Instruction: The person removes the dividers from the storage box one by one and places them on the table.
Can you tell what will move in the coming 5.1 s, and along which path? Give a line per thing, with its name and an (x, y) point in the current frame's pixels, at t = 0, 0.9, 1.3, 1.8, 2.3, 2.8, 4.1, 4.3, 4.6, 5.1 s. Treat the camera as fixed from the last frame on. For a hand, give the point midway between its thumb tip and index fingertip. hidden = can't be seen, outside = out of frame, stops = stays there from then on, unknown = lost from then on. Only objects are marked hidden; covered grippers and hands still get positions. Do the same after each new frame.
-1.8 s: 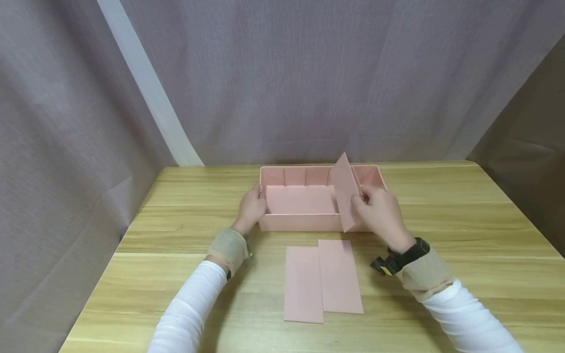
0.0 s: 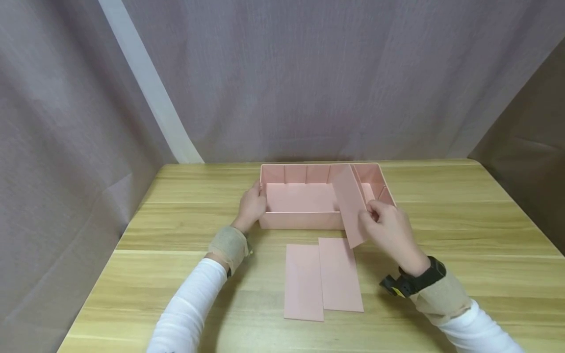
pink plastic divider: (350, 206) (354, 212) (354, 214) (357, 218) (359, 221) (361, 225) (369, 233) (371, 236) (371, 239) (375, 244)
right hand: (378, 215) (380, 223) (381, 226) (385, 229) (387, 233) (389, 237) (397, 245) (398, 246) (401, 249) (403, 253)

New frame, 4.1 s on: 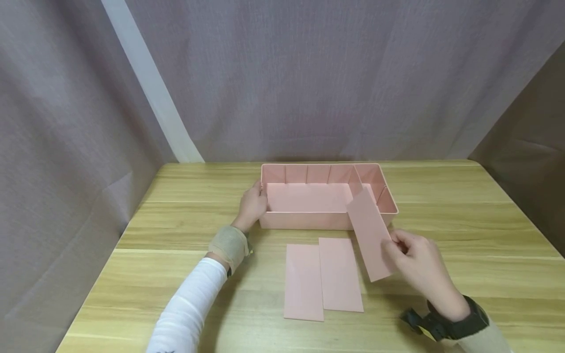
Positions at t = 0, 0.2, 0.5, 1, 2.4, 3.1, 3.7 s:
pink plastic divider: (370, 233) (371, 236) (372, 239) (375, 244) (376, 258) stops
right hand: (398, 245) (399, 246) (402, 249) (404, 254) (401, 261) (401, 263) (402, 268)

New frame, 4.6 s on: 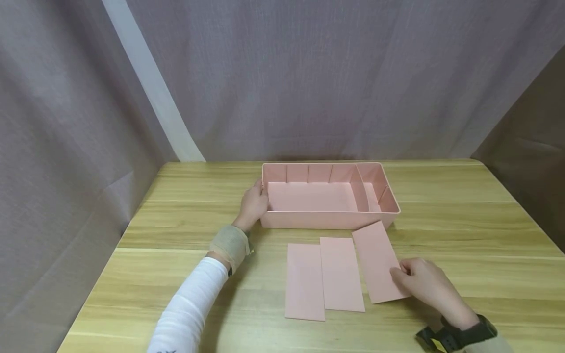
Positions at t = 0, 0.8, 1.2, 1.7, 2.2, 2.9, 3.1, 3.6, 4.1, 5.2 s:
right hand: (407, 274) (410, 280) (410, 284) (409, 285) (411, 283) (411, 274) (410, 270) (408, 263) (405, 261) (404, 250)

